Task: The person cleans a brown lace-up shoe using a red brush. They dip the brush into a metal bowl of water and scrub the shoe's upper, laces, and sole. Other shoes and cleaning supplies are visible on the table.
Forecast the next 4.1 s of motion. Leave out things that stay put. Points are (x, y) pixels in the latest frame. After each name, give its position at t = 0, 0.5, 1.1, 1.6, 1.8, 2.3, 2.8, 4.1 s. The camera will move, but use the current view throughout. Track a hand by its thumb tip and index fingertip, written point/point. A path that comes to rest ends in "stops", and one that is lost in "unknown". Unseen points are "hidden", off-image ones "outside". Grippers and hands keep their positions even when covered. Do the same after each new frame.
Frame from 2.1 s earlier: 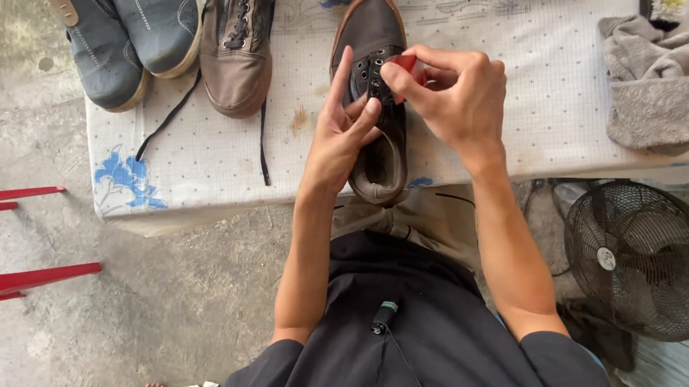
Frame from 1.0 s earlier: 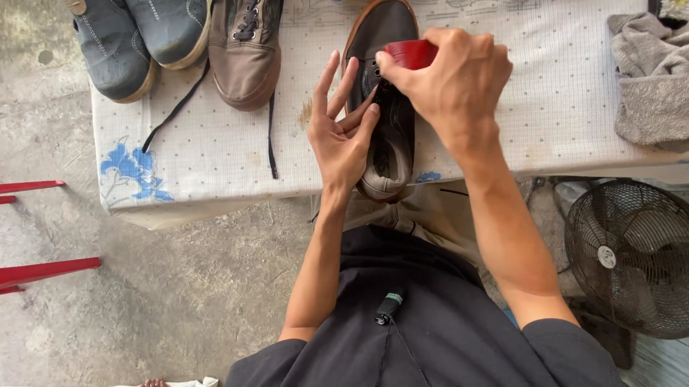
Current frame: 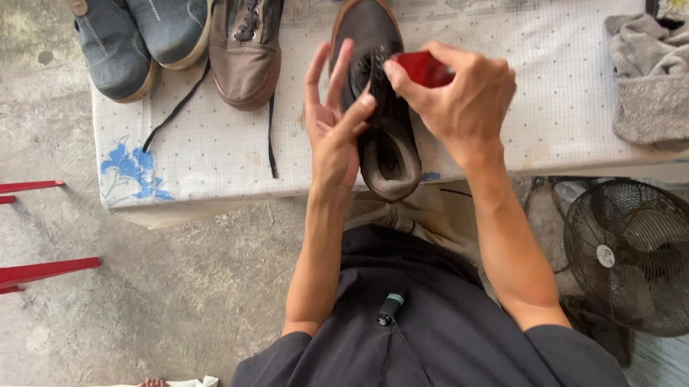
dark lace-up shoe with tan sole: (377, 95) (404, 85) (409, 89) (454, 90) (444, 96) (453, 94) (434, 64) (411, 43)
red brush with black bristles: (420, 71) (457, 75) (490, 153) (598, 74) (575, 65) (566, 59) (621, 43) (428, 65)
left hand: (375, 98)/(323, 41) (383, 108)/(328, 49) (390, 109)/(342, 56) (450, 124)/(390, 51) (455, 136)/(405, 63) (401, 138)/(451, 15) (417, 110)/(387, 29) (394, 110)/(387, 62)
right hand: (385, 64)/(416, 61) (460, 55)/(450, 39) (488, 183)/(522, 134) (578, 140)/(679, 51) (560, 119)/(668, 30) (551, 103)/(643, 23) (594, 83)/(660, 32) (415, 115)/(421, 41)

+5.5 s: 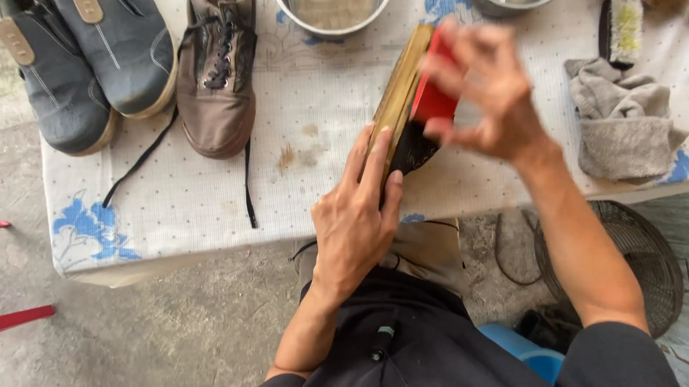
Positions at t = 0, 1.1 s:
dark lace-up shoe with tan sole: (404, 118) (392, 108)
red brush with black bristles: (437, 77) (416, 126)
left hand: (396, 175)/(386, 128) (357, 151)/(360, 114)
right hand: (427, 133)/(425, 65) (383, 162)/(416, 110)

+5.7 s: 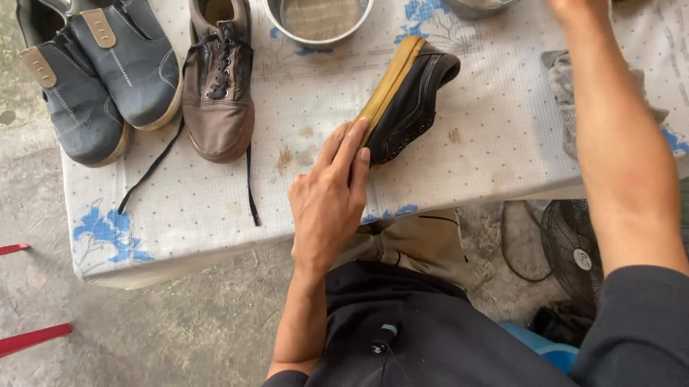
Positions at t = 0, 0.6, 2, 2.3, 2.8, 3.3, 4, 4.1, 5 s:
dark lace-up shoe with tan sole: (396, 113) (390, 113) (376, 109) (375, 109) (373, 111) (374, 109) (371, 115) (369, 111) (370, 117)
red brush with black bristles: hidden hidden (413, 72) (412, 90) (391, 122) (387, 135) (390, 138) (421, 107) (398, 111)
left hand: (367, 153)/(368, 122) (360, 149)/(361, 118) (351, 152)/(355, 117) (350, 153)/(355, 119) (350, 153)/(354, 117) (339, 155)/(350, 115) (318, 143)/(342, 114) (315, 145)/(340, 115) (353, 153)/(353, 120)

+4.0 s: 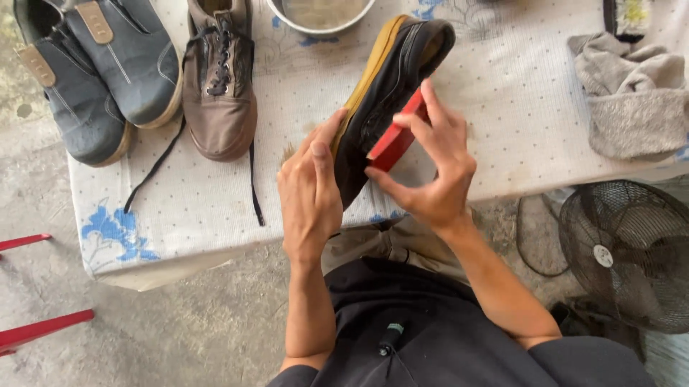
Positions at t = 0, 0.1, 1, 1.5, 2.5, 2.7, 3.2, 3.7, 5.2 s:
dark lace-up shoe with tan sole: (377, 108) (374, 103) (376, 109) (390, 114) (414, 114) (406, 115) (402, 111) (405, 114) (411, 117)
red brush with black bristles: (398, 131) (432, 97) (407, 102) (433, 71) (470, 61) (451, 87) (430, 106) (448, 71) (474, 68)
left hand: (318, 141)/(346, 106) (314, 143)/(344, 106) (358, 149)/(358, 112) (380, 152)/(376, 114) (392, 152)/(388, 118) stops
right hand: (375, 147)/(403, 106) (384, 138)/(421, 88) (396, 140)/(406, 60) (421, 115)/(415, 44) (429, 113)/(443, 45) (424, 131)/(434, 64) (408, 142)/(420, 70) (423, 108)/(445, 47) (431, 107)/(453, 52)

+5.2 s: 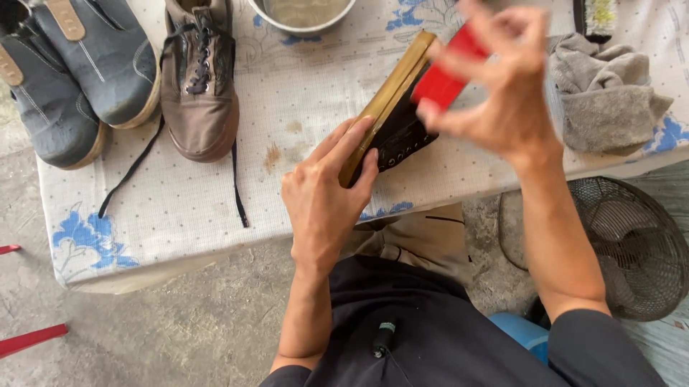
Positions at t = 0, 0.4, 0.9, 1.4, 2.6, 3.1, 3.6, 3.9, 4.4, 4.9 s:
dark lace-up shoe with tan sole: (393, 114) (389, 110) (394, 114) (392, 111) (402, 108) (398, 106) (379, 104) (375, 96) stops
red brush with black bristles: (452, 67) (439, 76) (450, 83) (454, 80) (474, 75) (455, 78) (436, 72) (410, 113) (408, 116) (402, 109)
left hand: (373, 148)/(368, 116) (371, 148)/(366, 114) (373, 149)/(368, 114) (371, 145)/(363, 110) (371, 147)/(365, 111) (370, 143)/(363, 109) (354, 133)/(350, 101) (353, 130)/(346, 102) (349, 125)/(351, 105) (338, 122)/(343, 103)
right hand: (412, 105)/(432, 51) (413, 110)/(416, 55) (428, 108)/(430, 53) (437, 123)/(453, 48) (466, 78)/(478, 42) (433, 101)/(463, 45) (404, 124)/(422, 60) (384, 129)/(424, 77) (376, 132)/(415, 84) (366, 139)/(397, 97)

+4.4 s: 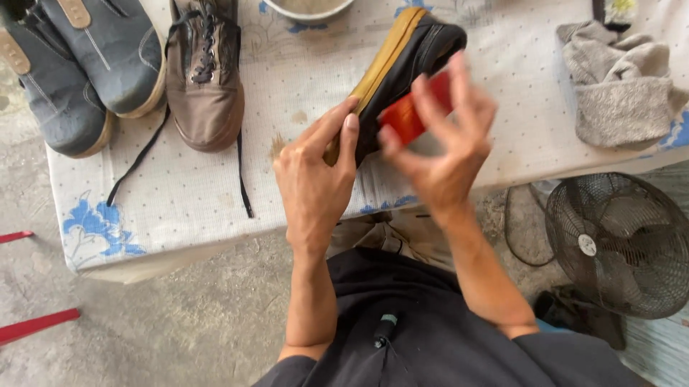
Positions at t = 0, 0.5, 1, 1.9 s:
red brush with black bristles: (417, 109) (411, 102) (516, 78) (516, 102)
grey cloth: (622, 86) (622, 86) (622, 86) (646, 83)
left hand: (356, 117)/(358, 97) (345, 115)/(350, 95) (360, 119)/(352, 96) (345, 127)/(346, 98)
right hand: (383, 125)/(425, 75) (373, 132)/(405, 89) (506, 99)/(538, 51) (649, 94)/(688, 57)

